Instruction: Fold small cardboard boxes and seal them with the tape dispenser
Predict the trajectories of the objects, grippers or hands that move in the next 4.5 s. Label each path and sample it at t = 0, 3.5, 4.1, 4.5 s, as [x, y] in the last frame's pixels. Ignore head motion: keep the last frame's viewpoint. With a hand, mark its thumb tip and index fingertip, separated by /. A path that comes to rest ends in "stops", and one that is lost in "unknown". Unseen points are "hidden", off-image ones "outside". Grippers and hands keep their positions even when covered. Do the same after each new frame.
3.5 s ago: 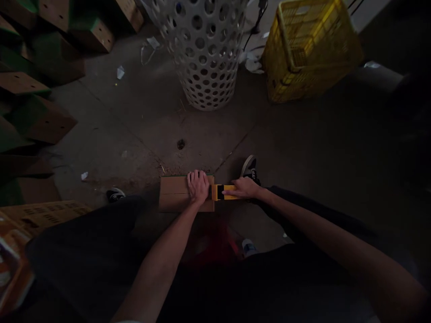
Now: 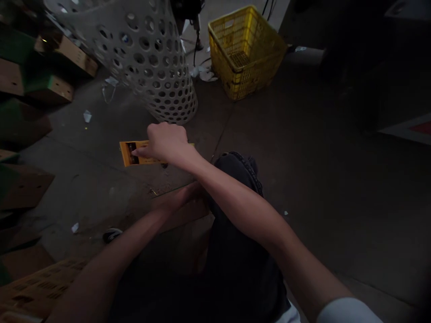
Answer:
yellow tape dispenser: [143, 153] [142, 158] stops
right hand: [132, 149]/[151, 139] [137, 157]/[149, 142] [132, 162]/[146, 145] [135, 162]/[148, 144]

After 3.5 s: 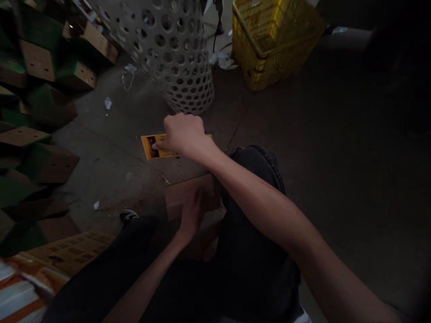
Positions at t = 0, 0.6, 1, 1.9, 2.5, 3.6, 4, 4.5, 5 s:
yellow tape dispenser: [162, 146] [159, 149] [161, 149] [159, 149] [160, 150] [157, 153] [156, 154] [158, 154] [161, 154]
left hand: [206, 207]/[206, 190] [219, 210]/[215, 191] [211, 208]/[206, 192] [221, 205]/[217, 189] [203, 205]/[200, 194] [203, 206]/[198, 194] [201, 207]/[197, 194] [191, 208]/[187, 196] [183, 208]/[179, 198]
right hand: [158, 144]/[169, 130] [152, 150]/[165, 133] [154, 150]/[167, 132] [153, 150]/[165, 134] [154, 151]/[166, 134] [149, 155]/[162, 136] [150, 155]/[162, 138] [150, 156]/[162, 138] [154, 156]/[166, 137]

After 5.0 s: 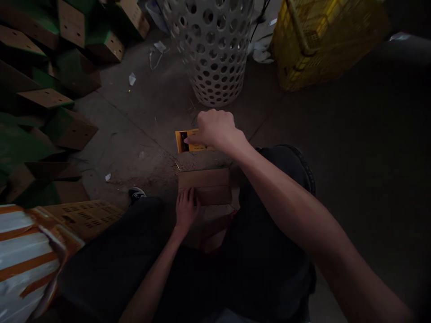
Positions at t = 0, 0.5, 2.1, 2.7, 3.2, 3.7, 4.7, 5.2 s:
small brown cardboard box: [204, 187] [204, 187] [204, 187] [207, 187] [212, 186] [210, 182] stops
left hand: [196, 199]/[194, 188] [212, 200]/[210, 187] [195, 186]/[181, 184] [189, 185]/[183, 186] [193, 185]/[191, 184] [192, 183]/[187, 189] [192, 181]/[192, 180] [192, 182]/[195, 180]
right hand: [188, 141]/[201, 124] [188, 142]/[201, 125] [183, 143]/[197, 125] [175, 143]/[197, 129] [182, 141]/[206, 129] [190, 136]/[211, 127] [190, 136]/[209, 128] [188, 139]/[207, 128]

